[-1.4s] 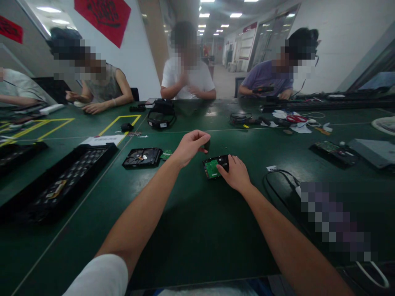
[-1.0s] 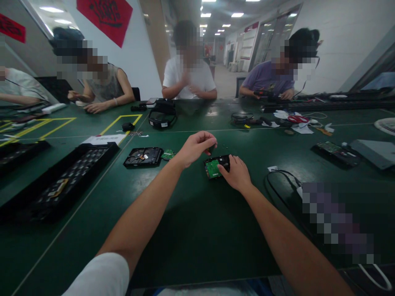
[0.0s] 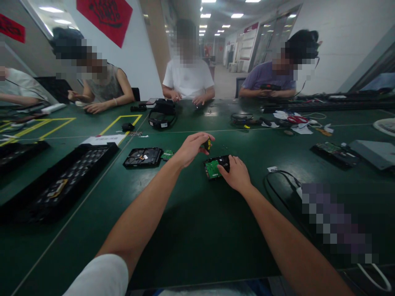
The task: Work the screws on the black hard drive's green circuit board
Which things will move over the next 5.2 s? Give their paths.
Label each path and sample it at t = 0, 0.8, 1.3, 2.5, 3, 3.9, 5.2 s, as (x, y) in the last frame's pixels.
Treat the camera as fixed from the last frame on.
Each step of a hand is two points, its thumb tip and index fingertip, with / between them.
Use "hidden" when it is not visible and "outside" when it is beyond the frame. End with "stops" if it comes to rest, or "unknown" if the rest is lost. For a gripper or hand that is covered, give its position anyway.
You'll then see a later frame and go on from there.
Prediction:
left hand: (210, 135)/(213, 140) (216, 140)/(212, 142) (214, 137)/(214, 142) (211, 135)/(214, 140) (212, 136)/(210, 137) (208, 134)/(210, 136) (210, 134)/(203, 138)

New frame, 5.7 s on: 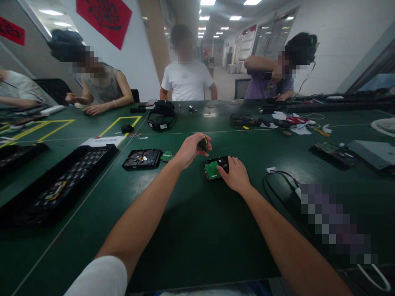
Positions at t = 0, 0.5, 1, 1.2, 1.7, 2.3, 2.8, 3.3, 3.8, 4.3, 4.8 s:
left hand: (205, 134)/(210, 140) (217, 141)/(207, 144) (216, 141)/(212, 147) (215, 141)/(213, 147) (210, 136)/(215, 143) (216, 140)/(213, 145) (209, 138)/(212, 142) (210, 136)/(213, 140) (213, 139)/(215, 141) (212, 138)/(213, 141) (211, 136)/(214, 138)

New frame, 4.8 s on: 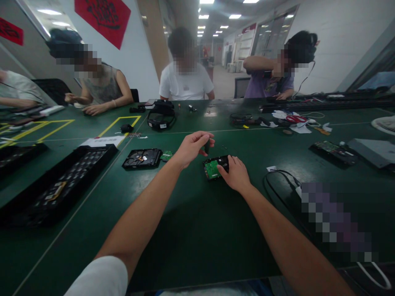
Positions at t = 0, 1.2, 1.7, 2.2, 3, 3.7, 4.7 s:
left hand: (210, 135)/(213, 138) (216, 141)/(210, 141) (210, 136)/(212, 141) (212, 138)/(211, 139) (213, 137)/(213, 137) (215, 139)/(207, 140) (214, 139)/(204, 140)

